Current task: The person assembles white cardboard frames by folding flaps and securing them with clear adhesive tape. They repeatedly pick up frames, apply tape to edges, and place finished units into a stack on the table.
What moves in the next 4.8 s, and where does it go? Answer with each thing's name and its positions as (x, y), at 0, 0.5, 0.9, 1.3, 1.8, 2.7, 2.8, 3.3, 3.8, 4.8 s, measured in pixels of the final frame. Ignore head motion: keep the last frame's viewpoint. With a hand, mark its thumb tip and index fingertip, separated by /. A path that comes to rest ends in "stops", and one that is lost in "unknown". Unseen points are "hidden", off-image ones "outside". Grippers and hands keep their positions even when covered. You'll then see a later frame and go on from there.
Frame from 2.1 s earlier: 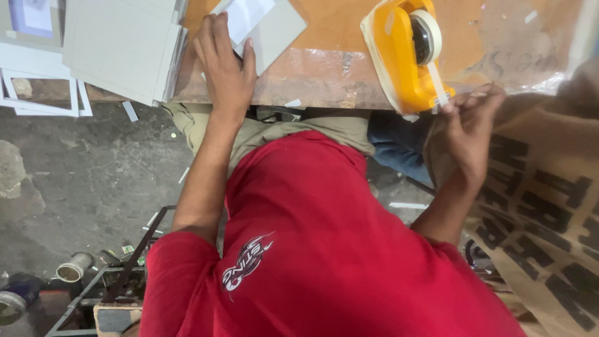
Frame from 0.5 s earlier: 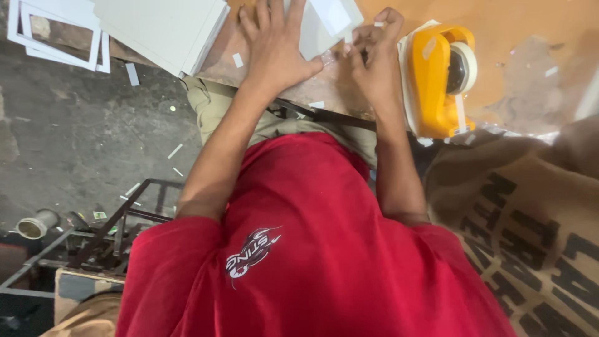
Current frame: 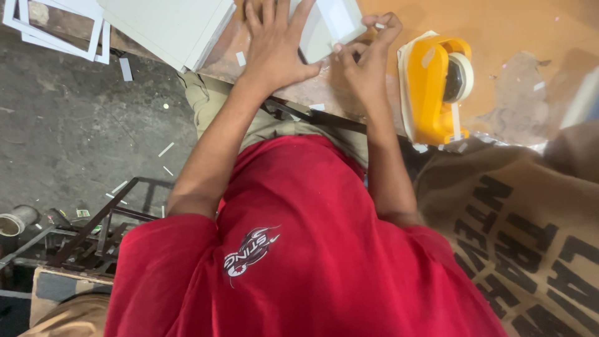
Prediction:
folded grey cardboard window frame: (324, 19) (327, 21) (326, 19) (329, 18) (326, 17) (328, 18) (328, 18) (327, 17) (326, 14) (321, 5)
short strip of tape: (336, 45) (336, 47) (336, 49) (336, 48) (336, 51) (334, 47) (335, 46) (338, 44) (335, 47) (322, 31)
short strip of tape: (380, 26) (374, 19) (377, 31) (381, 35) (379, 39) (379, 28) (381, 27) (381, 34) (370, 11) (348, 43)
left hand: (317, 67)/outside (325, 65)/outside (336, 56)/outside (335, 56)/outside (334, 56)/outside (336, 56)/outside (335, 55)/outside (337, 55)/outside (338, 54)/outside (309, 43)/(306, 18)
right hand: (341, 46)/(379, 14) (335, 41)/(373, 11) (341, 50)/(377, 20) (342, 52)/(379, 24) (341, 55)/(380, 29) (337, 49)/(381, 21) (337, 45)/(383, 19) (339, 48)/(382, 27) (352, 37)/(378, 5) (342, 39)/(349, 29)

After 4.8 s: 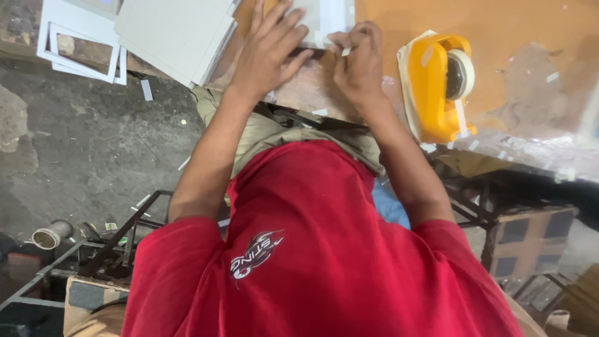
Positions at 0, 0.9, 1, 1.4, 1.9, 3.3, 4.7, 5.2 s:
folded grey cardboard window frame: (316, 17) (321, 73) (319, 76) (325, 70) (330, 67) (337, 67) hidden hidden
white cardboard blank with window: (174, 28) (174, 28) (174, 28) (174, 28) (174, 28) (174, 28) (174, 28) (207, 7)
short strip of tape: (319, 42) (325, 60) (323, 63) (325, 54) (329, 58) (335, 66) hidden hidden
short strip of tape: (345, 51) (358, 57) (362, 55) (371, 54) (381, 58) (382, 69) (395, 99) (368, 107)
left hand: (307, 54)/(302, 31) (318, 73)/(310, 60) (315, 74)/(307, 63) (323, 59)/(320, 55) (322, 61)/(324, 57) (331, 77)/(327, 70) unknown
right hand: (339, 48)/(345, 39) (339, 69)/(356, 52) (336, 72)/(355, 54) (340, 64)/(370, 45) (341, 65)/(371, 56) (347, 62)/(374, 65) (368, 119)/(392, 99) (361, 111)/(367, 106)

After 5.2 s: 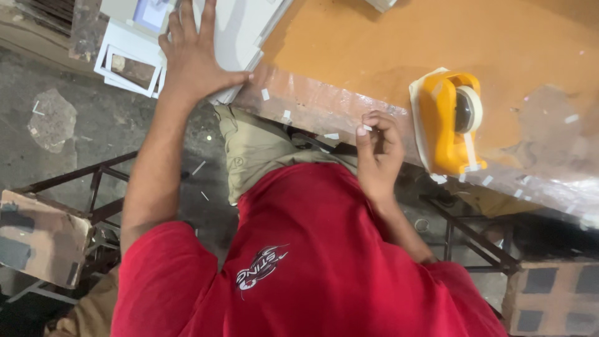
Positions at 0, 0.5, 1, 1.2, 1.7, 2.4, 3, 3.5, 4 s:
white cardboard blank with window: (229, 37) (210, 40) (329, 62) (329, 54) (318, 91) (335, 84) (348, 64) (317, 97) (306, 105)
short strip of tape: (368, 127) (392, 121) (382, 77) (401, 75) (372, 51) (406, 83) (419, 86) (397, 102) (375, 118)
left hand: (246, 79)/outside (222, 91)/(185, 4) (300, 81)/(301, 63) (303, 93)/(302, 79) (322, 130)/(313, 133) (345, 67)/(348, 61) (341, 74)/(352, 59) (335, 101)/(344, 96) (332, 107)/(342, 103)
right hand: (361, 131)/(367, 126) (385, 124)/(390, 120) (349, 101)/(386, 76) (365, 94)/(406, 71) (358, 79)/(381, 48) (380, 91)/(411, 78) (416, 93)/(440, 73) (389, 110)/(410, 61) (382, 120)/(414, 55)

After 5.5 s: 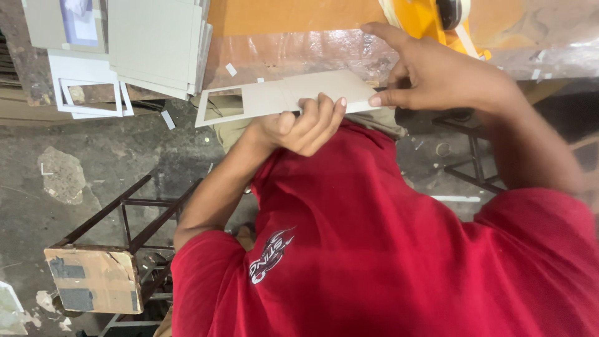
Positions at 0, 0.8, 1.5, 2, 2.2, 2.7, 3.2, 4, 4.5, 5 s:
white cardboard blank with window: (285, 95) (293, 75) (291, 80) (294, 81) (294, 84) (309, 79) (308, 82) stops
short strip of tape: (370, 101) outside (314, 8) (318, 13) (319, 16) hidden hidden hidden hidden hidden
short strip of tape: hidden hidden hidden hidden hidden hidden (478, 54) (478, 77) (475, 87) (477, 87)
left hand: (328, 107)/(336, 95) (292, 33)/(291, 34) (307, 10)/(308, 7) (311, 12)/(313, 9) (313, 13)/(317, 8) (315, 13)/(324, 2) (317, 16)/(325, 6) (315, 16)/(323, 9) stops
right hand: (375, 104)/(368, 28) (337, 30)/(339, 19) (325, 24)/(324, 15) (328, 26)/(325, 17) (328, 26)/(326, 19) (461, 47)/(470, 34) (484, 66)/(490, 69) (488, 82)/(512, 78) (483, 93)/(507, 95) (481, 89)/(492, 110)

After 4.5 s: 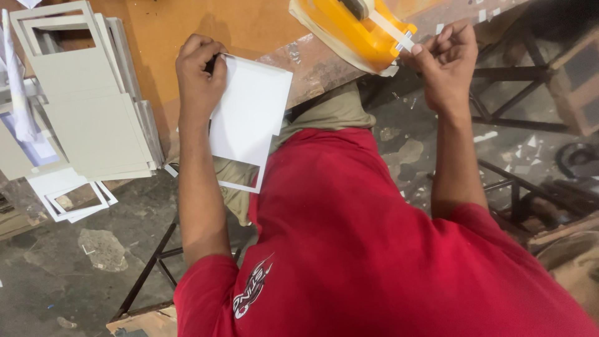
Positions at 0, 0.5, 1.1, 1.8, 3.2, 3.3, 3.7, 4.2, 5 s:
white cardboard blank with window: (244, 120) (244, 120) (243, 126) (246, 98) (230, 120) (229, 121) (228, 128) (226, 121) (246, 92)
short strip of tape: (407, 44) (406, 45) (407, 64) (306, 95) (304, 107) (303, 107) (301, 111) (288, 95) (194, 31)
left hand: (219, 58)/(223, 51) (220, 59)/(224, 51) (247, 73)/(251, 57) (265, 98)/(262, 107) (271, 114)/(262, 123) (272, 114)/(264, 124) (275, 125)/(267, 127) (252, 105)/(253, 116) (193, 49)/(186, 39)
right hand: (417, 46)/(443, 37) (411, 45)/(432, 61) (410, 67)/(427, 61) (312, 91)/(319, 51) (310, 104)/(313, 70) (310, 105)/(313, 70) (307, 108)/(313, 73) (304, 131)/(307, 89) (220, 46)/(220, 39)

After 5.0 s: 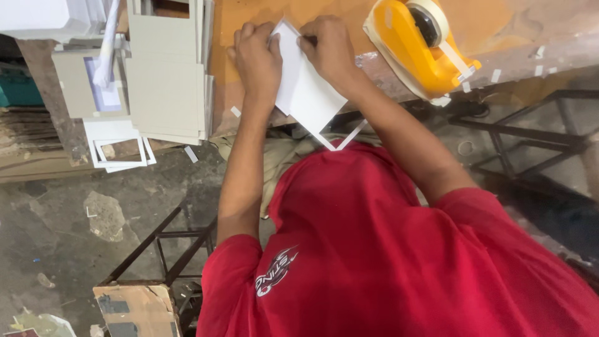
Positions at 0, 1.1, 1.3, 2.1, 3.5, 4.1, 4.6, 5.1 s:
white cardboard blank with window: (309, 89) (320, 86) (322, 85) (323, 86) (269, 110) (273, 108) (274, 107) (289, 91)
left hand: (276, 37)/(273, 27) (276, 32)/(274, 31) (276, 31)/(275, 29) (276, 35)/(281, 30) (224, 125)/(220, 124) (226, 119)/(223, 119) (226, 120)/(222, 120) (233, 114)/(228, 109)
right hand: (301, 41)/(303, 36) (298, 41)/(296, 35) (298, 42)/(296, 35) (294, 42)/(293, 35) (446, 76)/(453, 74) (445, 93)/(451, 84) (452, 93)/(461, 85) (463, 90)/(488, 78)

